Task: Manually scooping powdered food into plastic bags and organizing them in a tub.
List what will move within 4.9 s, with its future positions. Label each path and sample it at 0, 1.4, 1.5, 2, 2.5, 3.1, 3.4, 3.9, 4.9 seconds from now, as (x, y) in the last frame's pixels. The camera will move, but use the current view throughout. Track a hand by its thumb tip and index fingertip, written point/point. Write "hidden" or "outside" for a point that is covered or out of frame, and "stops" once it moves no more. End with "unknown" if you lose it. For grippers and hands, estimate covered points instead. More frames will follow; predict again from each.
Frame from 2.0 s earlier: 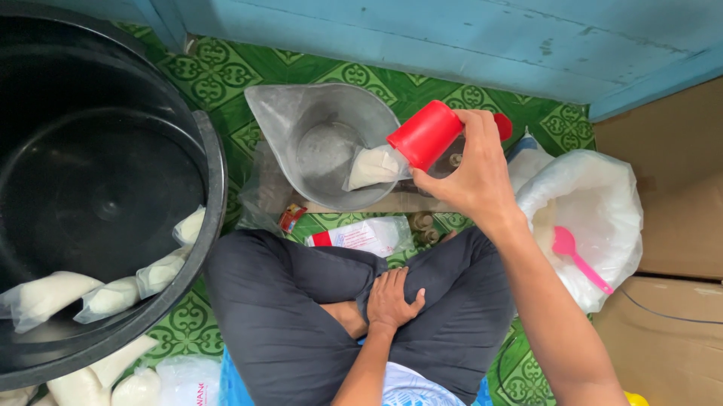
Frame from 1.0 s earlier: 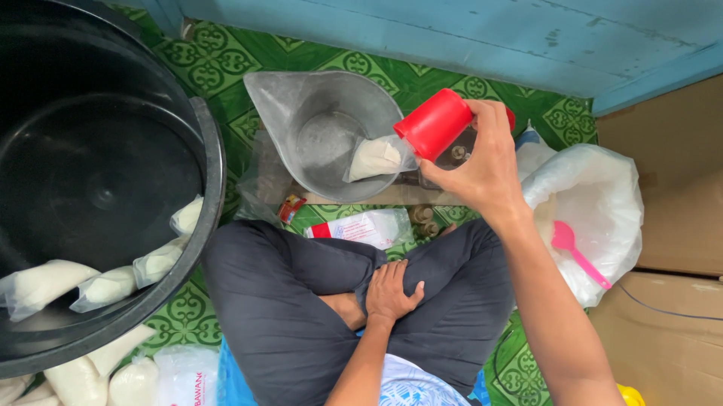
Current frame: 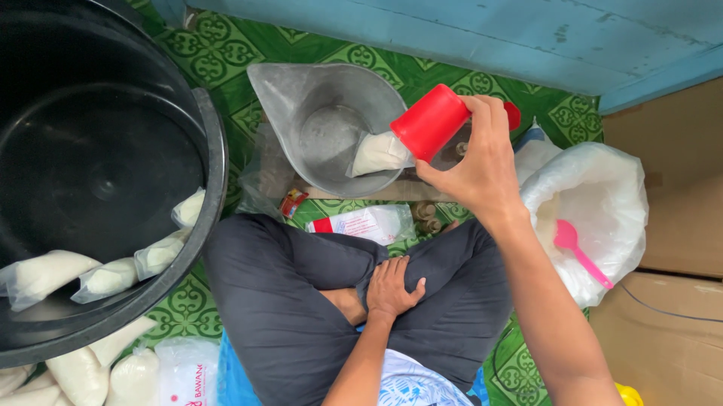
red plastic scooping cup: (430, 122) (585, 224) (568, 227) (535, 225) (540, 225) (576, 235) (607, 223) (594, 171) (430, 117)
left hand: (425, 280)/(408, 256) (407, 291)/(393, 265) (407, 292)/(389, 266) (409, 294)/(388, 270) (408, 294)/(386, 269) (399, 294)/(383, 268) (402, 289)/(391, 264) (414, 288)/(399, 260) (326, 365)/(263, 358)
right hand: (419, 162)/(458, 102) (577, 230)/(596, 230) (556, 229)/(576, 228) (523, 223)/(543, 228) (532, 231)/(549, 229) (587, 244)/(584, 239) (624, 236)/(620, 223) (617, 187)/(615, 164) (424, 149)/(459, 97)

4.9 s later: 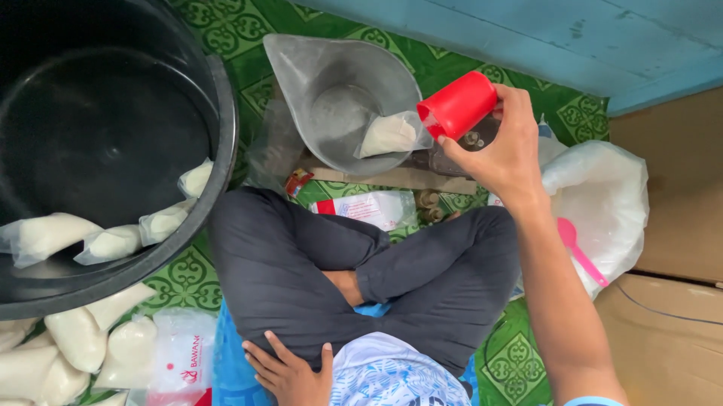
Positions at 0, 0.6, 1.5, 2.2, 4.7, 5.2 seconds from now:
red plastic scooping cup: (458, 106) (451, 103) (445, 101) (446, 102) (539, 244) (560, 243)
right hand: (448, 138)/(488, 88) (441, 136)/(482, 83) (435, 136)/(475, 82) (439, 138)/(477, 83) (525, 245)/(551, 249) (588, 242)/(638, 236)

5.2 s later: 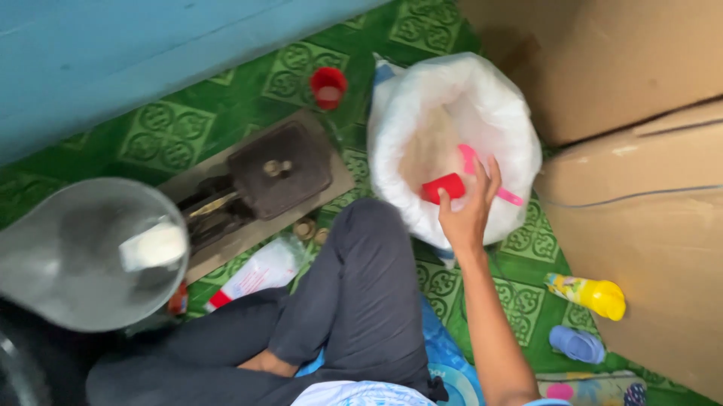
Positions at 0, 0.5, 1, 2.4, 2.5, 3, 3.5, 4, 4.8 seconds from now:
small clear plastic bag of white powder: (154, 247) (154, 247) (172, 246) (148, 382) (146, 390) outside (116, 311) (157, 248) (170, 233)
right hand: (441, 191)/(473, 162) (267, 275)/(256, 265) (149, 251)/(151, 242) outside outside outside (5, 373)/outside (101, 265)/(81, 266) (132, 236)/(115, 234)

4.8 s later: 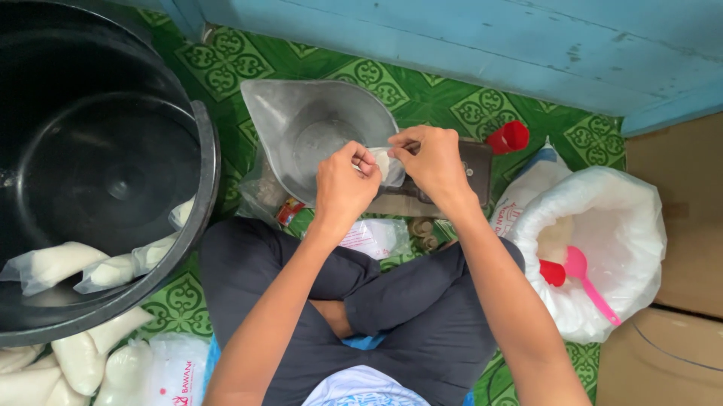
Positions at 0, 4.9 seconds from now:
red plastic scooping cup: (551, 272) (570, 210)
small clear plastic bag of white powder: (384, 166) (364, 166)
left hand: (373, 172)/(372, 170) (259, 375)/(272, 395)
right hand: (399, 152)/(392, 143) (600, 219)/(589, 208)

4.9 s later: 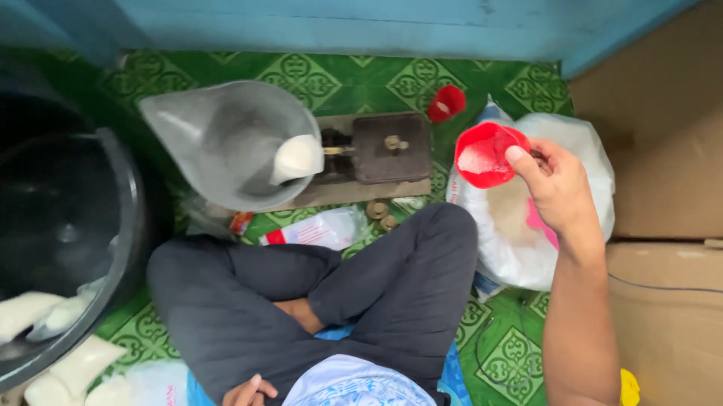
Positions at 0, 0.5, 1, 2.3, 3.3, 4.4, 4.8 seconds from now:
red plastic scooping cup: (491, 153) (349, 125) (305, 129) (321, 126) (302, 128) (335, 129) (339, 130)
left hand: (254, 380)/(271, 397) (265, 361)/(289, 382) (263, 360)/(284, 383) stops
right hand: (516, 156)/(509, 148) (346, 143)/(378, 100) (304, 160)/(326, 105) (319, 140)/(347, 113) (293, 152)/(322, 107) (338, 138)/(359, 120) (342, 139)/(363, 120)

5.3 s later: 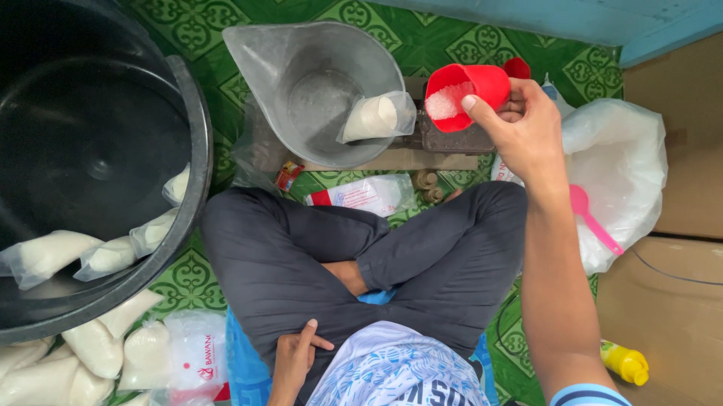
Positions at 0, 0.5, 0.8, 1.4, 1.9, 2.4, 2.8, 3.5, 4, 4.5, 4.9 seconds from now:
red plastic scooping cup: (465, 96) (456, 91) (435, 92) (431, 91) (451, 93) (468, 101) (474, 102) stops
left hand: (312, 321)/(329, 348) (313, 321)/(330, 350) (314, 322)/(331, 350) (314, 323)/(329, 352) (313, 322)/(330, 350) (349, 233)/(331, 192) (354, 204)/(334, 160) (350, 204)/(332, 161) (344, 224)/(314, 183) (280, 269)/(248, 244) (279, 270)/(245, 246)
right hand: (472, 106)/(493, 88) (449, 106)/(490, 76) (419, 113)/(467, 74) (416, 115)/(464, 74) (461, 102)/(475, 87) (470, 104)/(494, 98) (477, 105)/(500, 100) (475, 107)/(498, 103) (476, 105)/(502, 98) (486, 106)/(502, 92) (481, 107)/(502, 92)

